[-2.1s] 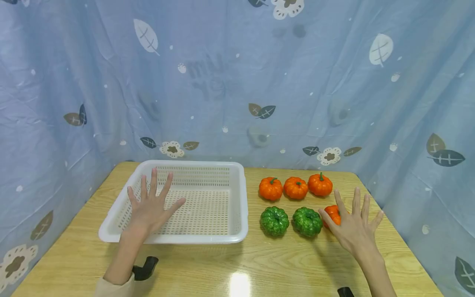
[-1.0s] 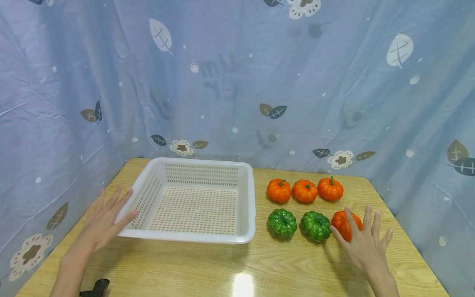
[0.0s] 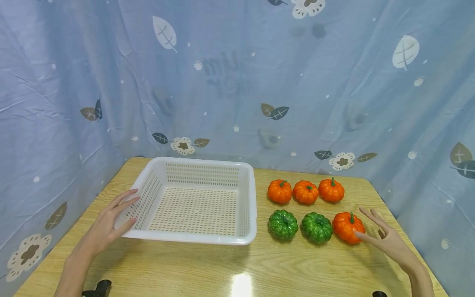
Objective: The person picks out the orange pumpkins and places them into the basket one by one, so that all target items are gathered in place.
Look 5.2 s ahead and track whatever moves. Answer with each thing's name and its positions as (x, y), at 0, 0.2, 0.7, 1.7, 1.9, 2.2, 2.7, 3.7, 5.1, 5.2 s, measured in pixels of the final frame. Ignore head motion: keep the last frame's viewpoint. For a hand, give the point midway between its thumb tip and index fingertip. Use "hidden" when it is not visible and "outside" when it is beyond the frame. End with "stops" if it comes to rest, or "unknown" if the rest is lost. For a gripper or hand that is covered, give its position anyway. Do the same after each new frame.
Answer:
orange pumpkin: (349, 228) (349, 228) (349, 228) (350, 228) (352, 227) (352, 225) (355, 223) (341, 220) (276, 176) (270, 173)
right hand: (362, 221) (361, 223) (359, 223) (352, 222) (353, 221) (354, 221) (354, 219) (342, 216) (276, 169) (270, 164)

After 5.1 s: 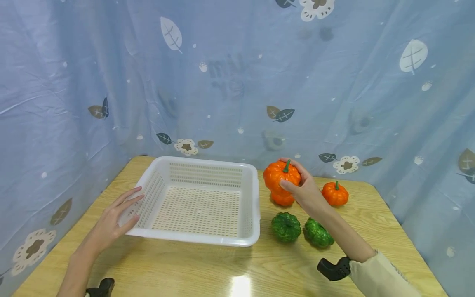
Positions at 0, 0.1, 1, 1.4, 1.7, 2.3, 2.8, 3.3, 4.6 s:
orange pumpkin: (282, 177) (276, 174) (193, 154) (178, 168) (177, 174) (176, 188) stops
right hand: (281, 170) (275, 166) (190, 150) (176, 163) (173, 171) (171, 184) (171, 188) (175, 188) (180, 180)

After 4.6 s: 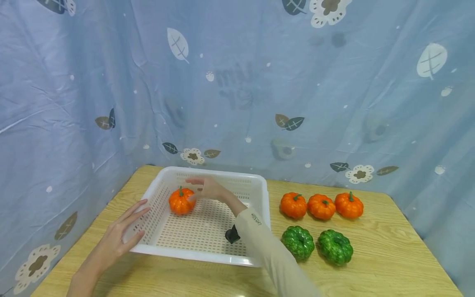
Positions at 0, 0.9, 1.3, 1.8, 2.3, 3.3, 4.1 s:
right hand: (187, 191) (225, 179) (277, 196) (345, 211) (365, 200) (366, 203) (347, 208)

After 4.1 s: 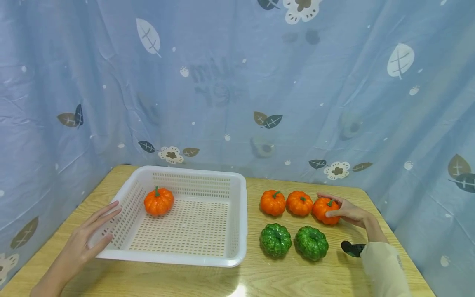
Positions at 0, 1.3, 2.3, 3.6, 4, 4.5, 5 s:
orange pumpkin: (327, 210) (337, 205) (296, 202) (218, 208) (193, 198) (168, 186) (161, 189)
right hand: (324, 205) (332, 195) (296, 188) (214, 198) (189, 189) (162, 180) (155, 186)

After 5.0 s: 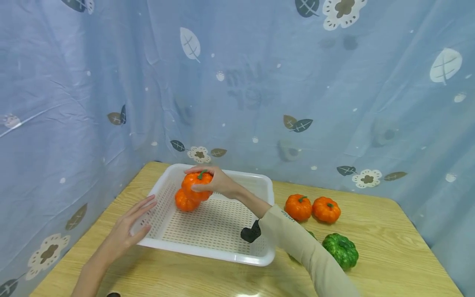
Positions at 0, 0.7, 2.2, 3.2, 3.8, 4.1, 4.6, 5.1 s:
orange pumpkin: (197, 186) (188, 210) (181, 232) stops
right hand: (189, 182) (179, 211) (172, 234) (176, 231) (178, 229) (179, 227) (185, 214) (216, 182)

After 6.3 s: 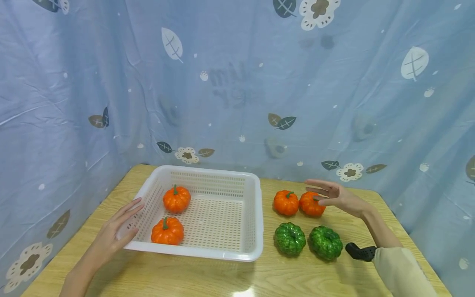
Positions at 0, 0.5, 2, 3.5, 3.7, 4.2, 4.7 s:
orange pumpkin: (312, 205) (312, 205) (314, 205) (327, 217) (321, 219) (305, 230) (275, 237)
right hand: (316, 193) (330, 194) (315, 203) (322, 213) (316, 216) (297, 227) (268, 234)

